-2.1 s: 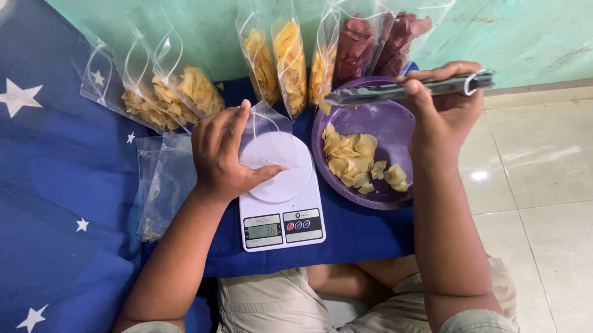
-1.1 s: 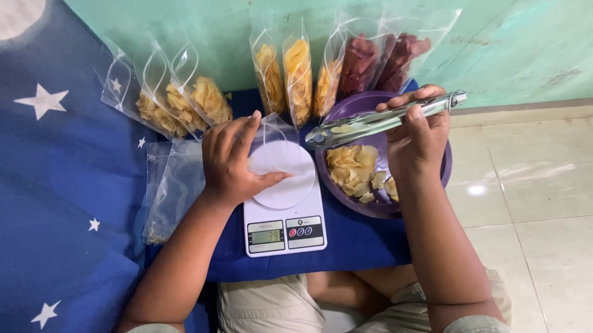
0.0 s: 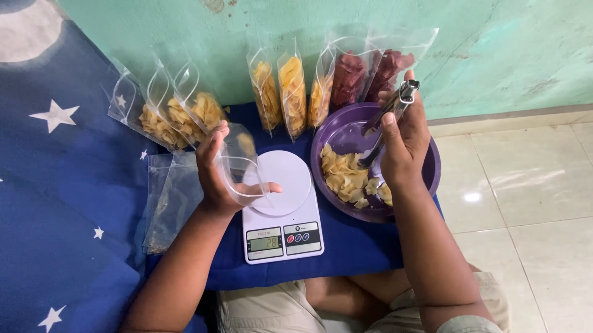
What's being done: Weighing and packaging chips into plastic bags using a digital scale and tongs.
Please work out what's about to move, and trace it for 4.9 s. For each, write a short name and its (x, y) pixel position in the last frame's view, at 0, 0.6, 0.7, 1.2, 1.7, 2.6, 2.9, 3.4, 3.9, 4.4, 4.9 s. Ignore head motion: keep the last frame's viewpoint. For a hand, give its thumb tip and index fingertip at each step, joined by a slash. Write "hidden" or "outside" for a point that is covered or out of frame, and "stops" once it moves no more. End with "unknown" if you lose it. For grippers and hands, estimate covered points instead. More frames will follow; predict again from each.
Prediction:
metal tongs: (386, 118) (381, 112) (377, 113) (360, 115) (361, 120) (369, 119) (373, 120) (374, 121) (370, 123) (379, 117) (394, 113)
clear zip bag: (241, 165) (244, 159) (245, 157) (250, 155) (250, 157) (252, 155) stops
round yellow chip: (246, 143) (252, 137) stops
left hand: (281, 190)/(219, 134) (287, 183)/(225, 130) (287, 183)/(226, 128) (289, 176)/(233, 124) (287, 175)/(234, 122) (288, 176)/(234, 122) (288, 175)/(235, 122) (289, 175)/(234, 123) (289, 176)/(235, 122) (287, 173)/(236, 127) (288, 171)/(237, 128)
right hand: (387, 113)/(409, 75) (383, 110)/(383, 81) (379, 112)/(377, 84) (367, 118)/(360, 95) (364, 120)/(354, 104) (369, 116)/(362, 110) (375, 114)/(368, 109) (375, 115)/(369, 113) (369, 115)/(363, 115) (381, 112)/(379, 108) (379, 108)/(381, 105)

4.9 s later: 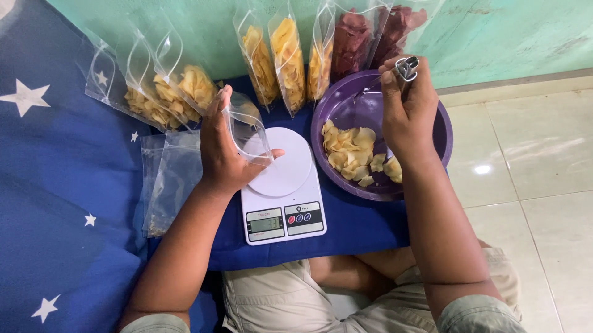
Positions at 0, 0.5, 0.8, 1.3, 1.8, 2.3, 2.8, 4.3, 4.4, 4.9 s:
metal tongs: (402, 78) (402, 78) (399, 77) (394, 77) (395, 76) (386, 82) (384, 83) (390, 81) (387, 82) (382, 82)
right hand: (386, 73)/(387, 69) (385, 74)/(386, 68) (383, 74)/(385, 66) (377, 76)/(376, 69) (380, 76)/(377, 70) (372, 83)/(371, 77) (368, 84)/(369, 77) (375, 80)/(378, 70) (373, 81)/(374, 70) (369, 83)/(369, 74)

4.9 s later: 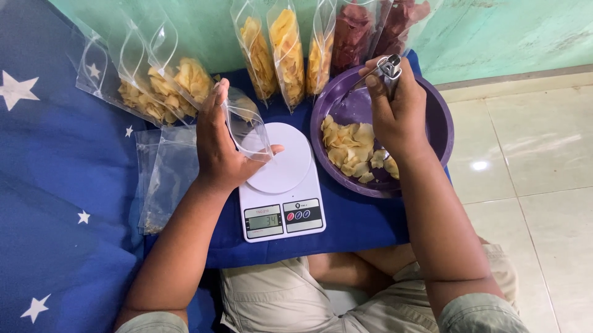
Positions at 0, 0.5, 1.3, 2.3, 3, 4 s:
metal tongs: (384, 77) (381, 77) (381, 77) (387, 74) (367, 83) (360, 88)
right hand: (369, 78)/(370, 68) (367, 78)/(369, 69) (366, 77)/(366, 70) (372, 76)/(375, 62) (354, 89)/(352, 79) (346, 94)/(345, 82)

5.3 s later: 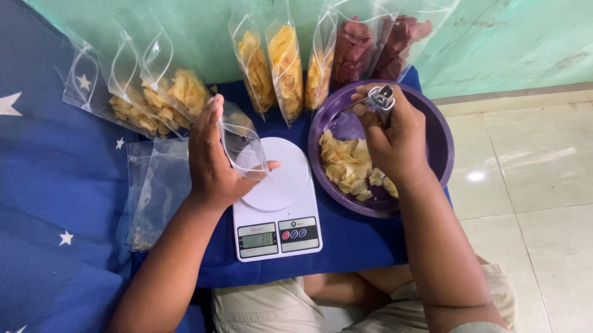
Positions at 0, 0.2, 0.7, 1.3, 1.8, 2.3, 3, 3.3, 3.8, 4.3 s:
metal tongs: (376, 103) (371, 106) (364, 109) (371, 108) (366, 108) (369, 108) (379, 103) (375, 103) (407, 94) (410, 93)
right hand: (358, 108)/(360, 95) (354, 111)/(356, 98) (351, 115)/(350, 102) (354, 111)/(356, 100) (352, 114)/(351, 102) (353, 113)/(353, 101) (361, 105)/(361, 90) (357, 104)/(360, 89) (393, 93)/(389, 81) (393, 89)/(398, 76)

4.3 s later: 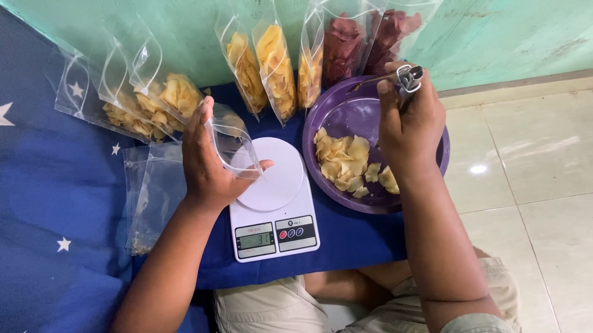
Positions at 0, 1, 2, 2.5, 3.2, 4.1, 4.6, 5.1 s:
metal tongs: (402, 87) (381, 93) (390, 92) (406, 98) (414, 116) (392, 98) (383, 100) (386, 103)
right hand: (385, 83)/(389, 70) (366, 95)/(370, 78) (371, 89)/(374, 74) (383, 90)/(379, 85) (396, 101)/(391, 120) (378, 91)/(375, 98) (366, 97)/(368, 90) (355, 101)/(364, 97)

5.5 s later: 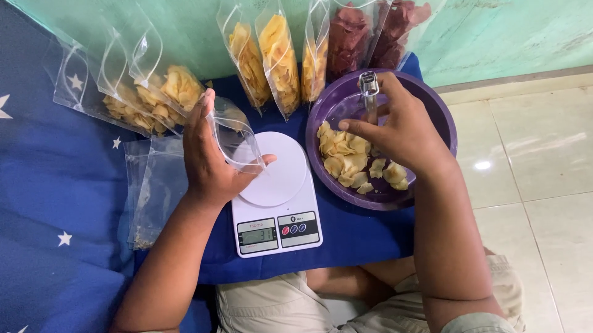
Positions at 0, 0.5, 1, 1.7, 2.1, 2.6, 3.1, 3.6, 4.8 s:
metal tongs: (372, 111) (390, 96) (392, 99) (379, 113) (378, 116) (371, 118) (380, 109) (398, 104) (306, 265)
clear zip bag: (236, 136) (237, 137) (236, 136) (237, 137) (237, 136) (238, 136) (238, 137) (236, 140) (234, 151)
small pale yellow chip: (377, 168) (377, 168) (377, 168) (377, 168) (377, 168) (377, 168) (382, 183) (304, 184) hidden
left hand: (276, 151)/(211, 105) (277, 150)/(211, 105) (277, 151)/(212, 107) (277, 152)/(212, 107) (276, 152)/(212, 107) (277, 150)/(213, 109) (278, 152)/(212, 107) (278, 152)/(211, 111) (275, 161)/(200, 121)
right hand: (344, 129)/(362, 90) (370, 91)/(382, 90) (380, 80)/(402, 85) (374, 87)/(379, 109) (376, 90)/(373, 105) (363, 101)/(368, 111) (370, 89)/(374, 98) (416, 89)/(413, 81) (287, 305)/(335, 265)

